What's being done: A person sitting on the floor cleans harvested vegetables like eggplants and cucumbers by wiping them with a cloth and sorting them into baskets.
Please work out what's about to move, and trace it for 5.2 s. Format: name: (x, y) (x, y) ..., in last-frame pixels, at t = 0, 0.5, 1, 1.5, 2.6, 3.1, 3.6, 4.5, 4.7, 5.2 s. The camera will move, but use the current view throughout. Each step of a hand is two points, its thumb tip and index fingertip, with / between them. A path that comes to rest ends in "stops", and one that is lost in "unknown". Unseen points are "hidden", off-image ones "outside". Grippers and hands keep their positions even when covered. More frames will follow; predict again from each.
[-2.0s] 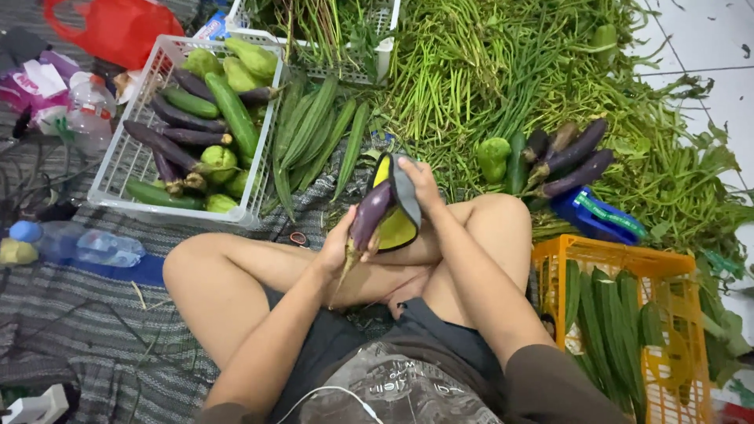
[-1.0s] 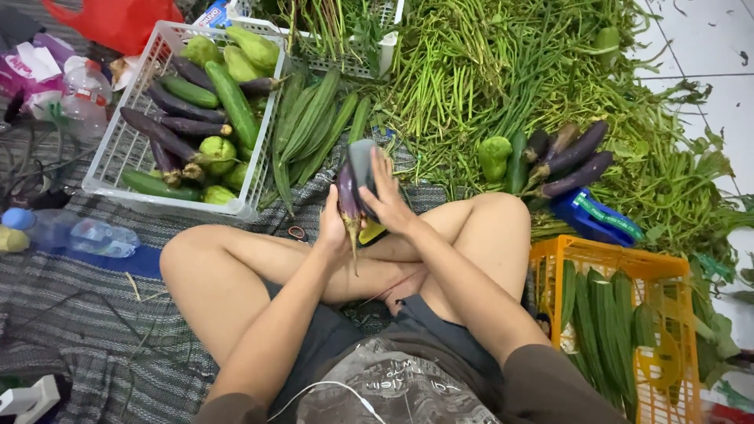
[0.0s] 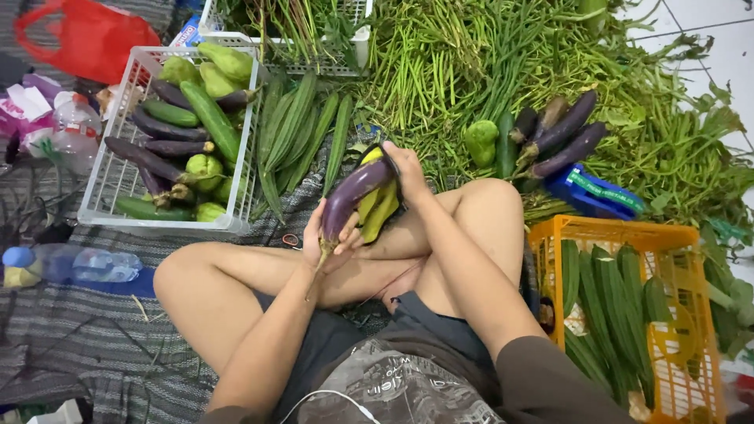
curved purple eggplant with long stem: (348, 196) (327, 195) (336, 211) (366, 209) (368, 208) (371, 202) (369, 206) (343, 213) (356, 207) (366, 201)
yellow and grey cloth: (379, 198) (359, 159) (356, 181) (376, 191) (381, 199) (386, 191) (382, 194) (341, 175) (365, 192) (373, 191)
left hand: (317, 197)/(346, 215) (304, 192)/(328, 215) (320, 192)/(341, 203) (346, 209)/(362, 212) (353, 207)/(360, 212) (356, 211)/(362, 213) (355, 212)/(363, 214) (327, 198)/(336, 190) (340, 202)/(354, 204) (354, 209)/(360, 209)
right hand: (376, 140)/(374, 163) (354, 163)/(348, 138) (325, 204)/(316, 191) (373, 152)/(367, 157) (361, 167)/(365, 174) (382, 153)/(380, 169) (373, 153)/(371, 168) (331, 198)/(326, 181) (356, 167)/(349, 162) (372, 153)/(370, 158)

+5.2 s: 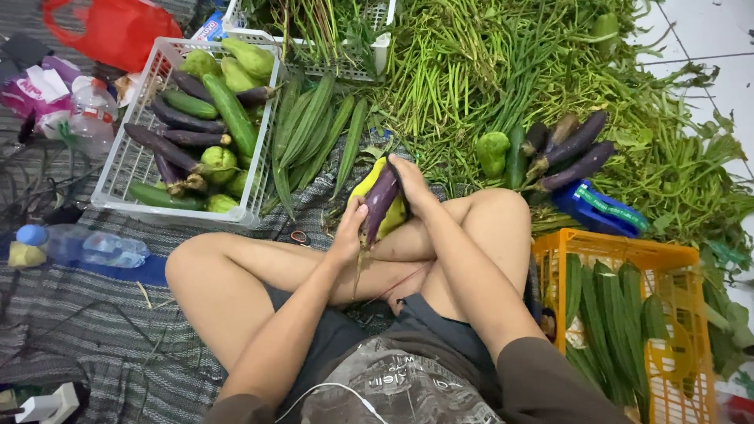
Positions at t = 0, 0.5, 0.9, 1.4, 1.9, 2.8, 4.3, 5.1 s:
curved purple eggplant with long stem: (379, 200) (365, 215) (378, 208) (366, 194) (362, 203) (329, 189) (349, 170) (347, 154)
yellow and grey cloth: (384, 192) (367, 182) (386, 199) (391, 195) (375, 189) (365, 179) (377, 180) (357, 180)
left hand: (367, 207)/(372, 208) (358, 198)/(361, 201) (359, 205)/(369, 210) (339, 194)/(368, 211) (348, 196)/(368, 208) (312, 187)/(329, 192) (337, 187)/(347, 184) (330, 191)/(352, 201)
right hand: (387, 155)/(383, 160) (359, 185)/(355, 165) (385, 166)/(382, 175) (408, 150)/(394, 162) (373, 173)/(365, 169) (347, 205)/(342, 172) (357, 183)/(373, 166) (337, 209)/(334, 161)

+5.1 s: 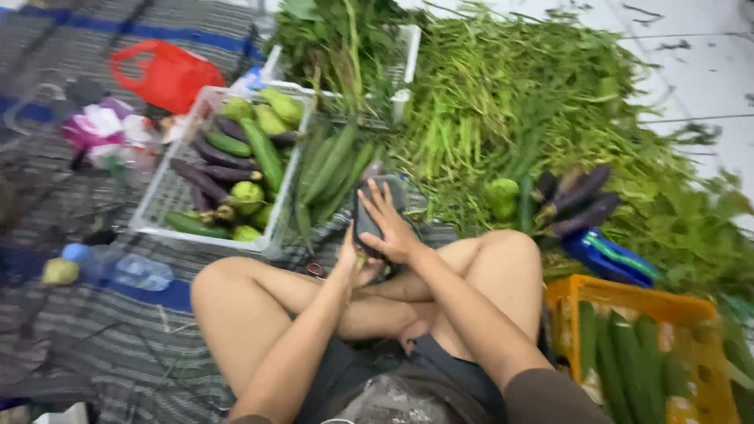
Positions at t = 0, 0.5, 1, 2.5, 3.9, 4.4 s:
curved purple eggplant with long stem: (369, 188) (390, 230) (384, 224) (546, 165) (574, 195) (574, 195)
yellow and grey cloth: (378, 212) (407, 207) (403, 213) (382, 254) (384, 251) (361, 250)
left hand: (351, 222)/(371, 233) (371, 224)/(390, 246) (360, 230)/(376, 252) (390, 272)/(398, 263) (377, 243)/(384, 232) (363, 243)/(337, 225)
right hand: (359, 237)/(358, 193) (428, 168)/(416, 185) (421, 184)/(413, 192) (509, 175)/(556, 171) (385, 251)/(378, 247) (376, 251)/(377, 245)

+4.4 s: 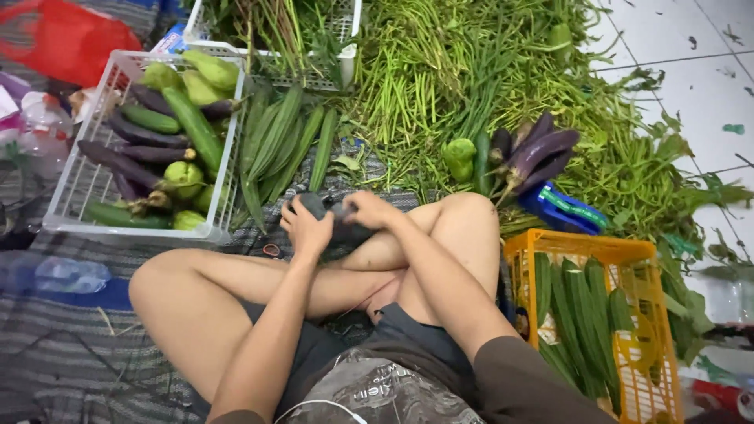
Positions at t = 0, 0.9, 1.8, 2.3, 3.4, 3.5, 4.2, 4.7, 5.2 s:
yellow and grey cloth: (330, 221) (362, 179) (362, 221) (355, 184) (376, 168) (364, 166) (352, 178) (367, 177) (374, 162)
long green cucumber: (194, 127) (194, 127) (194, 127) (194, 127) (194, 127) (194, 127) (183, 118) (187, 118) (179, 108)
left hand: (331, 214)/(301, 197) (367, 215)/(367, 214) (332, 207)/(329, 202) (295, 177)/(298, 177) (269, 166)/(271, 160) (244, 155)/(246, 149) (212, 134)/(189, 146) (205, 130)/(191, 140) (190, 122)/(190, 128)
right hand: (346, 221)/(346, 214) (362, 187)/(365, 139) (361, 220)/(364, 214) (399, 137)/(389, 150) (391, 131)/(383, 136) (363, 129)/(356, 137) (350, 156)/(348, 141) (373, 137)/(369, 142) (404, 124)/(388, 128)

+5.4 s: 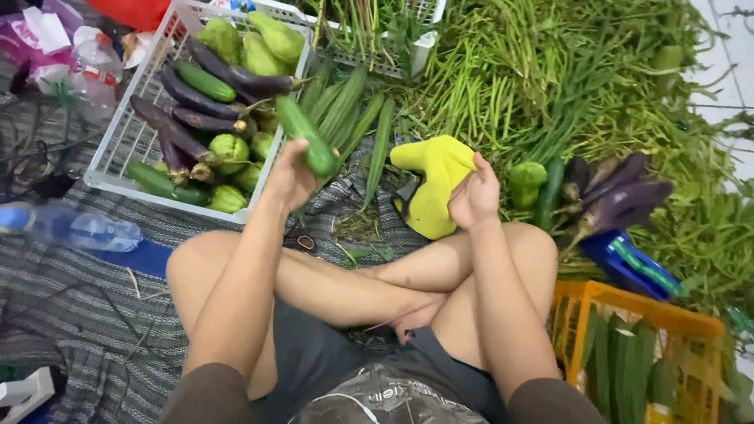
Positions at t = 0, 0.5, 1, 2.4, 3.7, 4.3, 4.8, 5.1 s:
yellow and grey cloth: (436, 183) (444, 196) (443, 181) (390, 171) (382, 165) (427, 181) (405, 156) (407, 153)
long green cucumber: (305, 135) (347, 169) (379, 185) (374, 207) (374, 208) (383, 159) (387, 201) (393, 203)
left hand: (305, 141)/(316, 133) (345, 191)/(366, 169) (391, 204)/(387, 191) (356, 183)/(377, 180) (364, 189)/(382, 202) (362, 163)/(392, 173) (375, 169)/(396, 186) (381, 183)/(397, 199)
right hand: (481, 153)/(449, 151) (487, 161)/(468, 161) (496, 152)/(462, 146) (370, 208)/(366, 172) (368, 197)/(369, 157) (457, 180)/(452, 172) (388, 195)/(391, 147) (386, 183)/(377, 161)

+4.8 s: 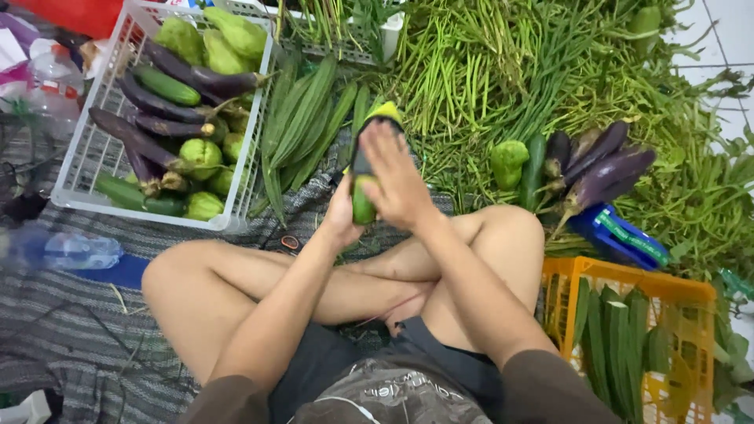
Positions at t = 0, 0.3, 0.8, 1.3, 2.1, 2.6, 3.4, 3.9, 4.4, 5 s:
yellow and grey cloth: (377, 141) (381, 137) (378, 175) (359, 174) (365, 148) (381, 154) (375, 160) (369, 168) (365, 163) (354, 154)
long green cucumber: (365, 188) (372, 189) (387, 192) (326, 156) (355, 197) (377, 193) (346, 168) (378, 218) (370, 216) (363, 210)
left hand: (350, 156)/(374, 172) (359, 170)/(377, 185) (369, 183)/(388, 197) (306, 174)/(328, 177) (345, 190)/(355, 191) (375, 197)/(387, 185) (308, 156)/(322, 164) (368, 173)/(386, 196) (350, 171)/(369, 184) (336, 154)/(365, 171)
right hand: (363, 183)/(362, 132) (362, 170)/(351, 148) (413, 124)/(395, 144) (329, 226)/(309, 193) (352, 191)/(337, 162) (375, 155)/(376, 159) (375, 156)/(361, 141) (373, 151)/(363, 122) (354, 181)/(339, 155) (363, 181)/(361, 142)

